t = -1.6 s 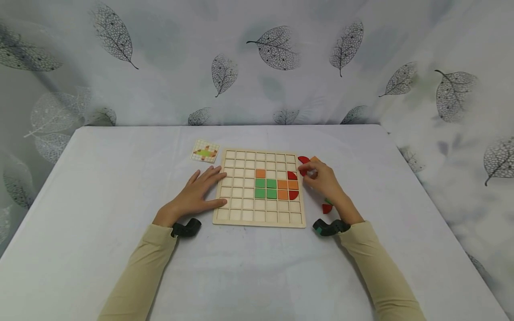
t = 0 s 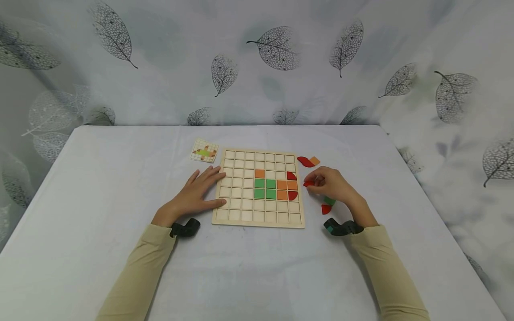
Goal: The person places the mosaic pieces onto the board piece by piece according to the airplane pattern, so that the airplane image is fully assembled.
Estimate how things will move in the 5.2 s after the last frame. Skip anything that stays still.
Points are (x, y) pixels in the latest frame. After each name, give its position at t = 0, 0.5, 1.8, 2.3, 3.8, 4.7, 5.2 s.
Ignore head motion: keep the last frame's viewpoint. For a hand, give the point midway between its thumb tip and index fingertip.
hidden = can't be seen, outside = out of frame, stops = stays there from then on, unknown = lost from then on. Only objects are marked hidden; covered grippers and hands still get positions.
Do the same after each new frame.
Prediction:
red quarter-circle tile: (308, 184) (307, 178) (274, 171) (267, 169) (259, 166) stops
right hand: (310, 186) (307, 180) (274, 173) (267, 171) (261, 165) (275, 161) (292, 156)

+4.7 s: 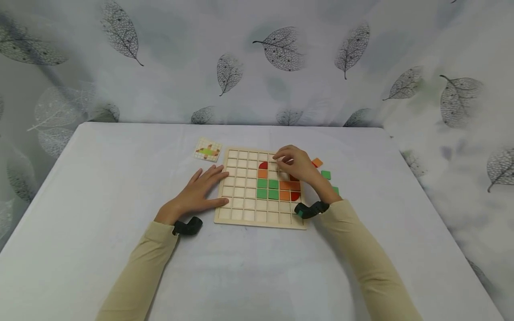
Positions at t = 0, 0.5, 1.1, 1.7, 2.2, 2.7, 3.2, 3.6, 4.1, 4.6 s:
orange square tile: (317, 162) (317, 162) (317, 162) (318, 164) (318, 164) (318, 166) (309, 172) (303, 178) (295, 184) (286, 187)
right hand: (279, 161) (296, 156) (316, 160) (317, 163) (318, 163) (316, 165) (308, 172) (302, 176) (294, 182) (287, 189)

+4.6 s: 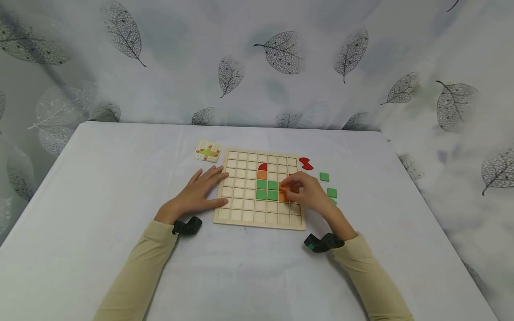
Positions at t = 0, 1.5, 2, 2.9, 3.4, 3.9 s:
orange square tile: (285, 188) (262, 207) stops
right hand: (286, 190) (262, 210) (263, 211) (285, 208) (301, 214) (318, 215)

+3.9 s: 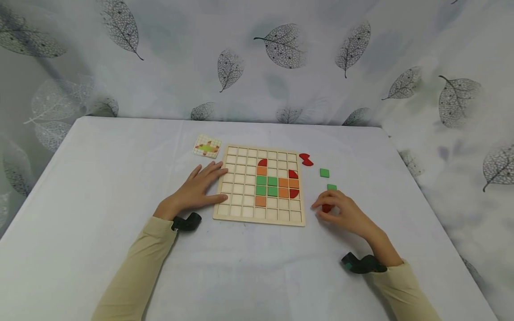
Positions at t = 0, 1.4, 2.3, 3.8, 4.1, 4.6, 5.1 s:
red quarter-circle tile: (327, 208) (317, 210) (299, 208) (262, 213) stops
right hand: (318, 212) (316, 211) (299, 212) (263, 218) (262, 219) (262, 217) (273, 208)

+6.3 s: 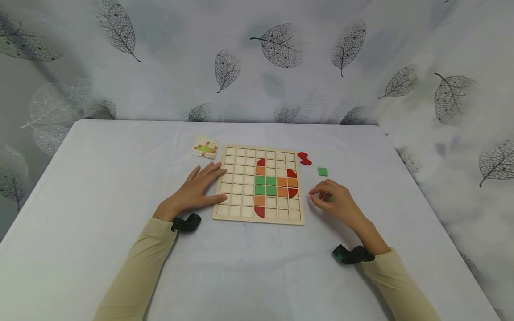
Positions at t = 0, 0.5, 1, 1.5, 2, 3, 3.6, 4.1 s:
green square tile: (330, 197) (330, 197) (330, 198) (327, 200) (315, 200) (291, 195) (277, 188) (268, 185)
right hand: (313, 198) (326, 201) (330, 201) (329, 201) (316, 202) (291, 197) (279, 190) (270, 187)

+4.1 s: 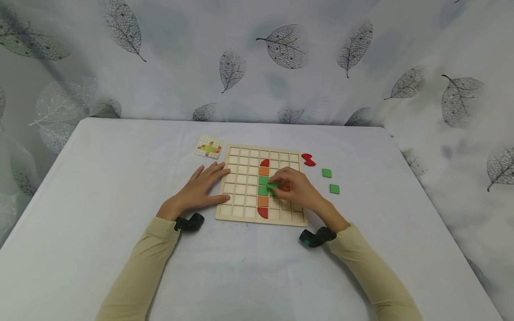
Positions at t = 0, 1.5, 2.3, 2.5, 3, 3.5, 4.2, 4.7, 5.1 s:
green square tile: (272, 186) (252, 180) stops
right hand: (274, 188) (255, 183) (261, 184) (266, 183) (281, 181) (298, 176) (318, 170) (327, 172) (327, 173)

